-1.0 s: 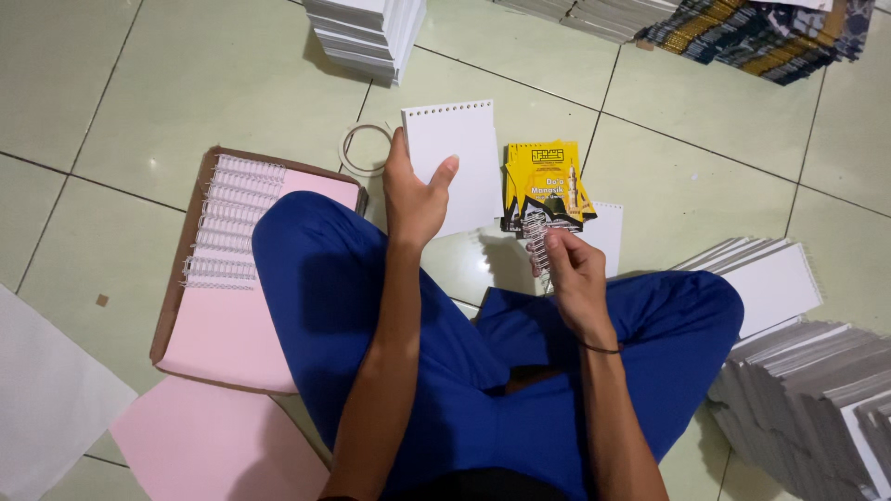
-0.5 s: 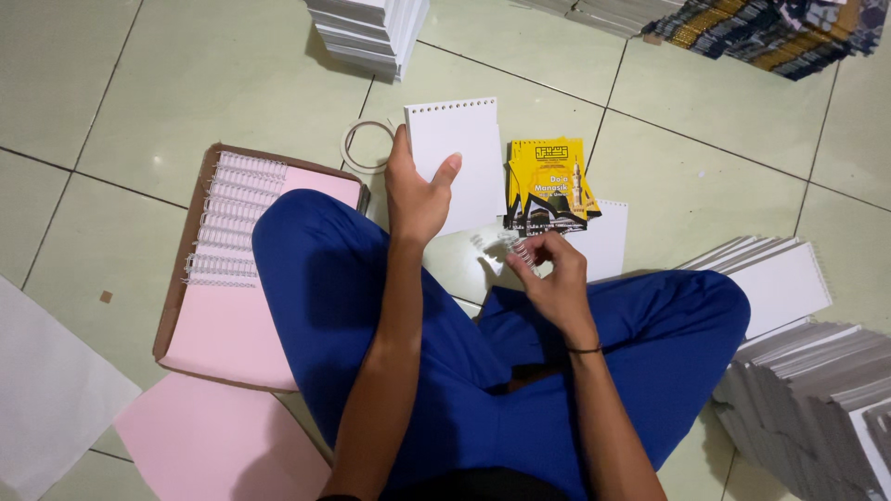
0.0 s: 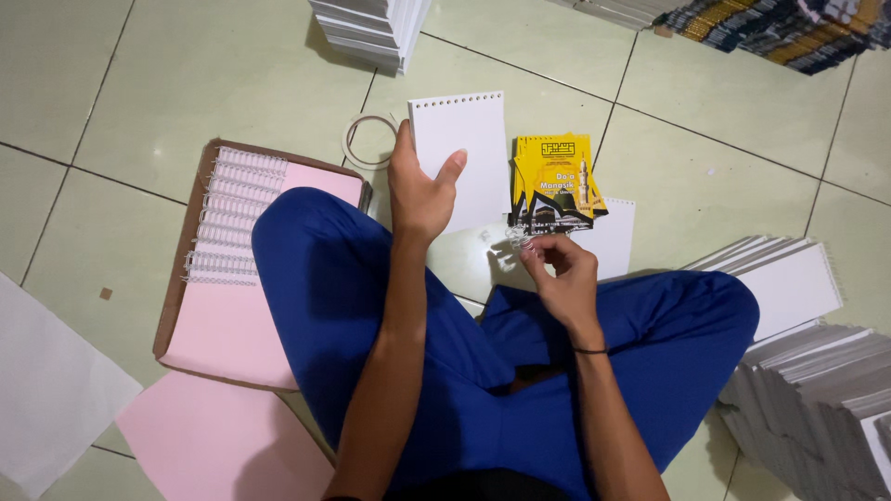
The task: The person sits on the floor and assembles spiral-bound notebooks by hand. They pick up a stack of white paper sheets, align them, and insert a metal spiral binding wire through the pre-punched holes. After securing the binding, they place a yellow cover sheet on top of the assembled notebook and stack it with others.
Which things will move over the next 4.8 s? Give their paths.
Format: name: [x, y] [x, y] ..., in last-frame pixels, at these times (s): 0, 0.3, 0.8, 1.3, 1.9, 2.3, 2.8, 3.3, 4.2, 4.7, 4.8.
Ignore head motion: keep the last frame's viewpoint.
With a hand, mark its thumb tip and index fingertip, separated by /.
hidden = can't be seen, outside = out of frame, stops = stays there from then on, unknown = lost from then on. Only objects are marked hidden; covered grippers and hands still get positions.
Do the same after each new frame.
white hole-punched paper stack: [462, 157] [461, 158] [460, 157] [458, 158] [457, 155] [462, 164] [493, 193] [507, 207] [533, 224] stops
white spiral binding wire: [521, 242] [522, 249] [525, 250] [515, 245] [507, 250] [532, 251] [644, 181] [581, 158] [576, 183] stops
left hand: [461, 154]/[434, 128] [461, 154]/[436, 131] [461, 154]/[434, 129] [457, 152]/[435, 127] [458, 151]/[434, 127] [462, 155]/[439, 127] [497, 187]/[488, 147] [513, 209]/[507, 170] [555, 222]/[541, 179] [554, 225]/[549, 189] [552, 225]/[552, 199]
right hand: [521, 253]/[527, 246] [508, 263]/[526, 237] [517, 258]/[528, 243] [513, 246]/[512, 246] [499, 255]/[506, 240] [536, 238]/[525, 228] [658, 200]/[646, 160] [570, 182]/[588, 123] [554, 182]/[563, 160] [551, 196]/[553, 187] [554, 194]/[553, 188]

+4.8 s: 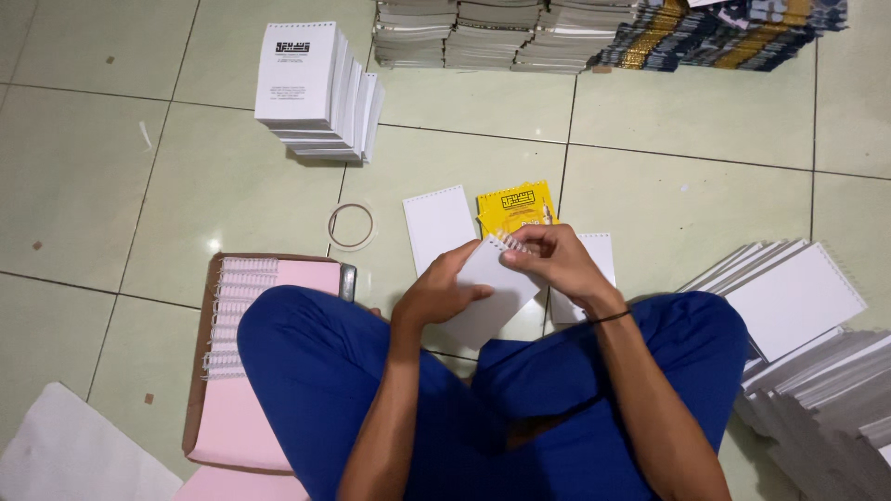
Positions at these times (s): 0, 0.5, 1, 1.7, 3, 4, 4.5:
white hole-punched paper stack: [486, 291] [476, 285] [471, 282] [496, 295] [511, 290] [536, 296] [534, 294]
white spiral binding wire: [518, 246] [497, 236] [499, 238] [517, 254] [541, 267] [552, 297] [555, 297]
left hand: [500, 287]/[499, 260] [486, 280]/[482, 255] [479, 275]/[472, 251] [500, 296]/[505, 256] [505, 295]/[515, 253] [517, 286]/[546, 286] [516, 290]/[535, 293]
right hand: [498, 256]/[499, 249] [512, 257]/[510, 250] [525, 255]/[521, 263] [515, 261]/[511, 248] [521, 274]/[529, 259] [534, 299]/[552, 301] [550, 294]/[555, 292]

